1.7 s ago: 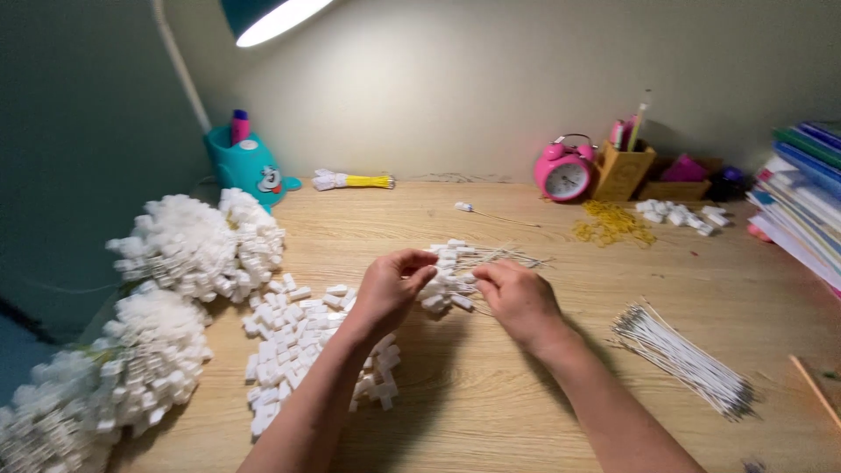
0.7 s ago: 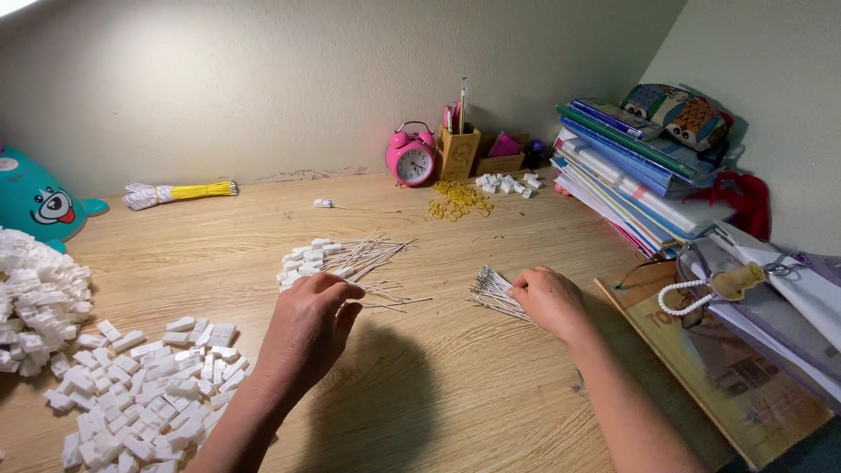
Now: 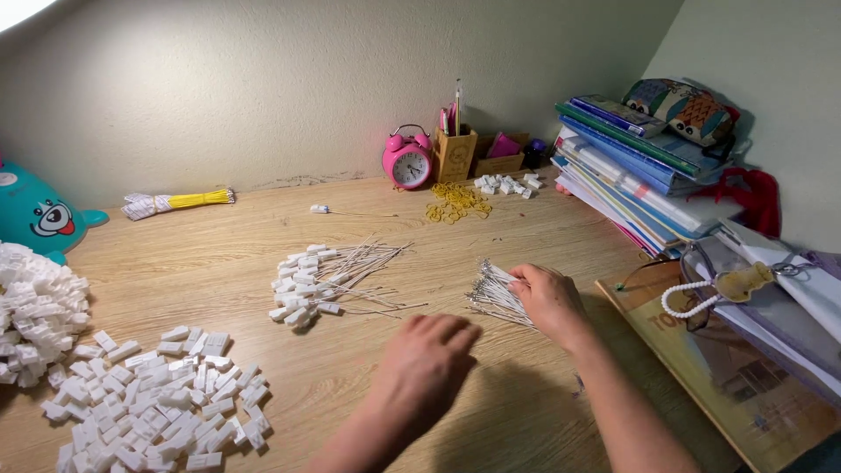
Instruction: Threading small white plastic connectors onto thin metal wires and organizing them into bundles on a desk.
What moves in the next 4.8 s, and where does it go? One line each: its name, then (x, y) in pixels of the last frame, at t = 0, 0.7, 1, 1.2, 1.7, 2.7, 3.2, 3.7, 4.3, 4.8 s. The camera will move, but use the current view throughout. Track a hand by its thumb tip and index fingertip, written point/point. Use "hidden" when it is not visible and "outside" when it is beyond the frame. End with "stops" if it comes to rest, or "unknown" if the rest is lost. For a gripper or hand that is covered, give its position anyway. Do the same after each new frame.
small bunch of thin white wires: (506, 277) (520, 280) (520, 269) (516, 270) (526, 257) (422, 296) (350, 324) (359, 314) stops
left hand: (477, 363)/(480, 335) (561, 366)/(530, 298) (559, 367)/(524, 303) (559, 367)/(524, 305) (557, 366)/(524, 305) (369, 293)/(386, 304) (323, 326)/(329, 320) (310, 323)/(297, 302) (240, 337)/(221, 328) (318, 310)/(321, 307)
right hand: (510, 284)/(511, 276) (527, 287)/(518, 271) (527, 277)/(520, 266) (523, 277)/(518, 266) (536, 269)/(535, 261) (380, 331)/(382, 346) (319, 338)/(345, 350) (339, 337)/(348, 334) (343, 315)/(354, 331) (336, 321)/(347, 327)

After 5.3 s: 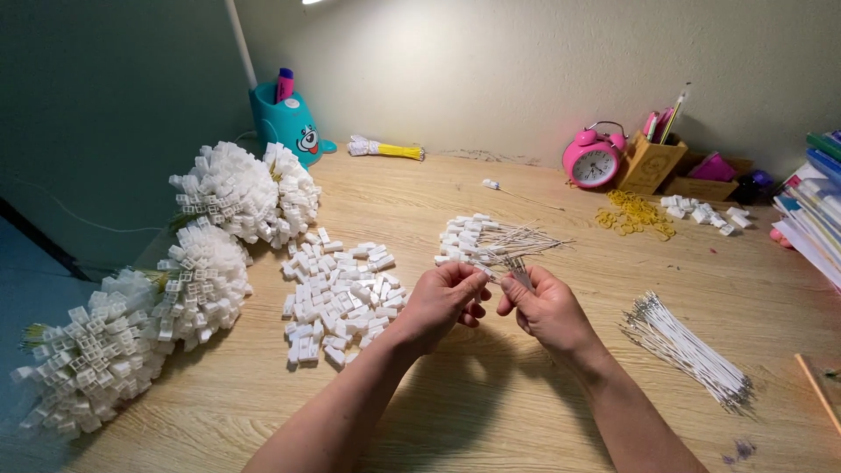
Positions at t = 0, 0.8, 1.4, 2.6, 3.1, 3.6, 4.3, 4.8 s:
small bunch of thin white wires: (522, 276) (526, 277) (526, 277) (528, 281) (525, 280) (517, 283) (633, 249) (537, 268)
white plastic connector: (482, 273) (484, 284) (477, 270) (478, 272) (480, 275) (486, 282) (461, 257) hidden
left hand: (488, 272)/(487, 279) (484, 270)/(487, 271) (469, 263)/(469, 254) (468, 264)/(469, 256) (472, 267)/(471, 259) (482, 276)/(481, 267) (462, 257)/(460, 247) (380, 262)/(378, 262)
right hand: (501, 277)/(505, 285) (502, 278)/(511, 289) (506, 284)/(518, 300) (502, 290)/(511, 295) (505, 289)/(509, 291) (505, 287)/(511, 299) (612, 239)/(598, 245) (530, 266)/(527, 278)

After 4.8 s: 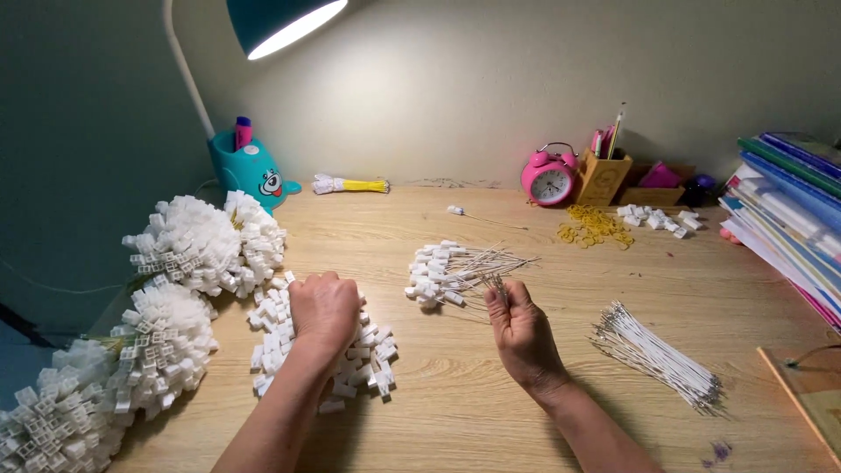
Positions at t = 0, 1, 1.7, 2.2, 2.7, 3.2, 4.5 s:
small bunch of thin white wires: (501, 292) (501, 300) (484, 308) (494, 304) (496, 307) (487, 311) (483, 311)
white plastic connector: hidden (463, 286) (449, 303) (443, 303) (439, 300) (442, 300) (446, 306)
left hand: (350, 300)/(347, 300) (455, 288)/(463, 280) (450, 302)/(451, 306) (441, 297)/(441, 290) (434, 296)/(434, 286) (434, 298)/(438, 287) (437, 302)/(440, 292)
right hand: (494, 291)/(493, 303) (480, 301)/(503, 323) (469, 311)/(474, 320) (482, 305)/(479, 312) (479, 305)/(479, 311) (471, 310)/(472, 318) (468, 314)/(475, 318)

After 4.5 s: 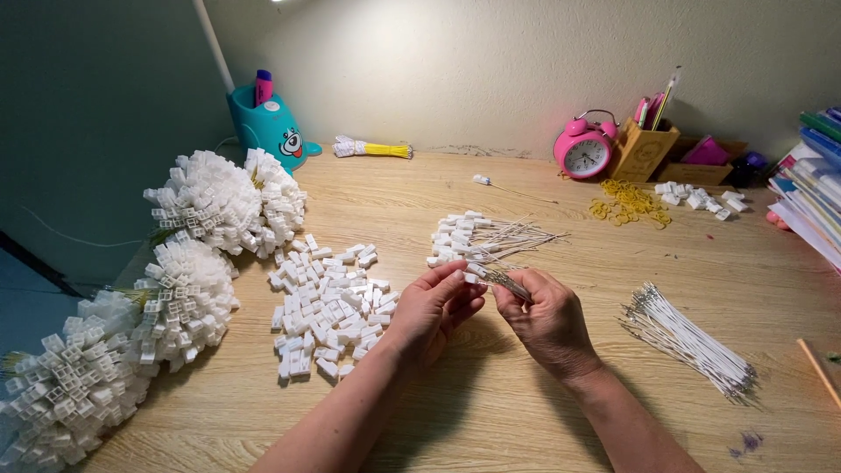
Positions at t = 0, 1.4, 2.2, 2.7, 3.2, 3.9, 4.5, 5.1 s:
small bunch of thin white wires: (511, 285) (507, 292) (550, 265) (539, 267) (526, 269) (520, 270) (509, 278) (510, 280)
left hand: (463, 273)/(465, 263) (475, 277)/(475, 271) (421, 250)/(422, 240) (379, 249)/(366, 253) (367, 253)/(367, 258) (391, 237)/(397, 221) (481, 275)/(479, 275) (480, 277)/(481, 275)
right hand: (496, 287)/(503, 292) (499, 294)/(498, 284) (535, 263)/(522, 272) (520, 273)/(512, 274) (511, 278)/(504, 288) (505, 274)/(497, 281) (497, 283)/(495, 295) (497, 282)/(494, 297)

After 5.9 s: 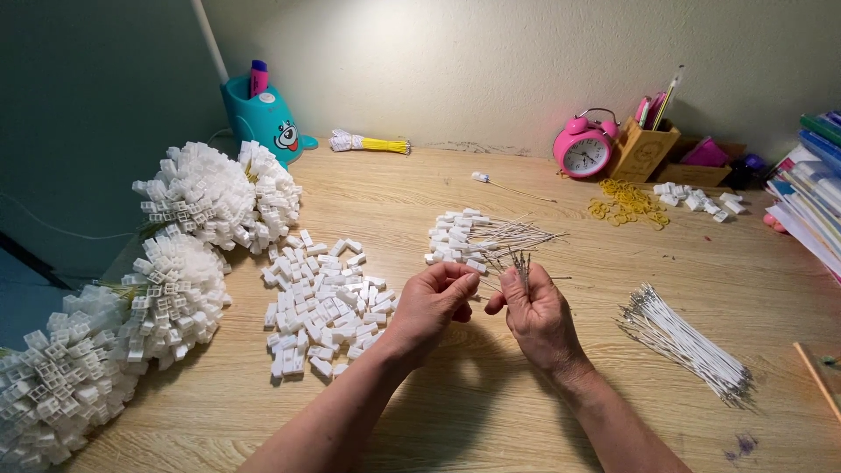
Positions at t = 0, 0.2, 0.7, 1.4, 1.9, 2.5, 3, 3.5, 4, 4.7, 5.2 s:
small bunch of thin white wires: (523, 273) (512, 281) (510, 279) (514, 279) (517, 278) (513, 283) (506, 287) (506, 282) (635, 242) (543, 262) (504, 225)
white plastic connector: (476, 269) (476, 270) (459, 276) (463, 272) (464, 272) (470, 275) (474, 279) (478, 278) (477, 267) (466, 257) hidden
left hand: (476, 275)/(475, 275) (475, 274)/(475, 274) (457, 272)/(461, 258) (456, 272)/(458, 256) (456, 274)/(459, 257) (461, 272)/(465, 258) (471, 280)/(470, 264) (474, 278)/(475, 266) (473, 282)/(469, 284) (427, 307)/(418, 284) (404, 299)/(402, 302)
right hand: (506, 272)/(495, 296) (486, 288)/(491, 291) (493, 284)/(498, 300) (502, 289)/(505, 300) (503, 288)/(506, 296) (500, 288)/(505, 295) (490, 294)/(498, 297) (494, 285)/(495, 292) (618, 245)/(596, 246) (516, 267)/(515, 266) (477, 238)/(477, 244)

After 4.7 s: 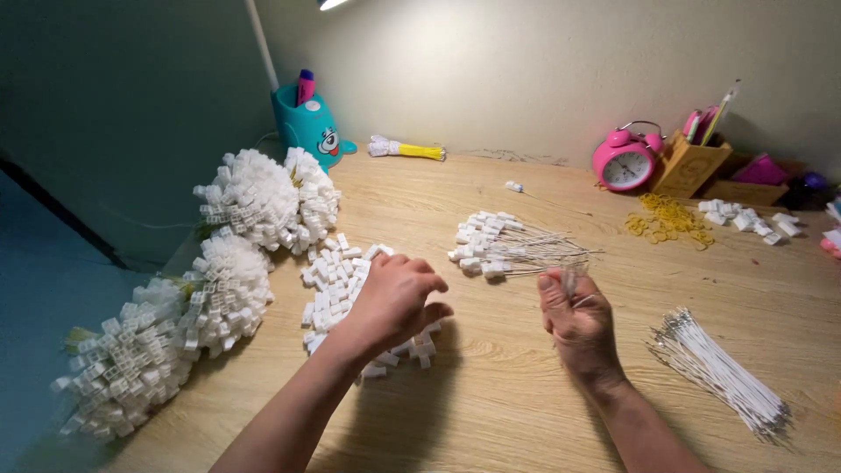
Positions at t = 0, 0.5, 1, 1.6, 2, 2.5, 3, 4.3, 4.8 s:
small bunch of thin white wires: (570, 279) (533, 241) (506, 225) (540, 220) (546, 230) (537, 228) (535, 233) (530, 238) (521, 243)
white plastic connector: hidden hidden hidden hidden (493, 235) (474, 236) (482, 238) (486, 255) (489, 254)
left hand: (453, 314)/(446, 291) (432, 304)/(430, 307) (459, 227)/(468, 219) (484, 224)/(492, 222) (486, 235)/(496, 227) (473, 242)/(477, 219) (480, 243)/(486, 223) (478, 248)/(491, 243) (479, 246)/(487, 242)
right hand: (543, 282)/(542, 280) (505, 253)/(505, 258) (482, 238)/(490, 251) (515, 230)/(517, 248) (515, 242)/(513, 244) (524, 240)/(523, 257) (523, 245)/(529, 266) (523, 265)/(523, 269) (512, 265)/(512, 269)

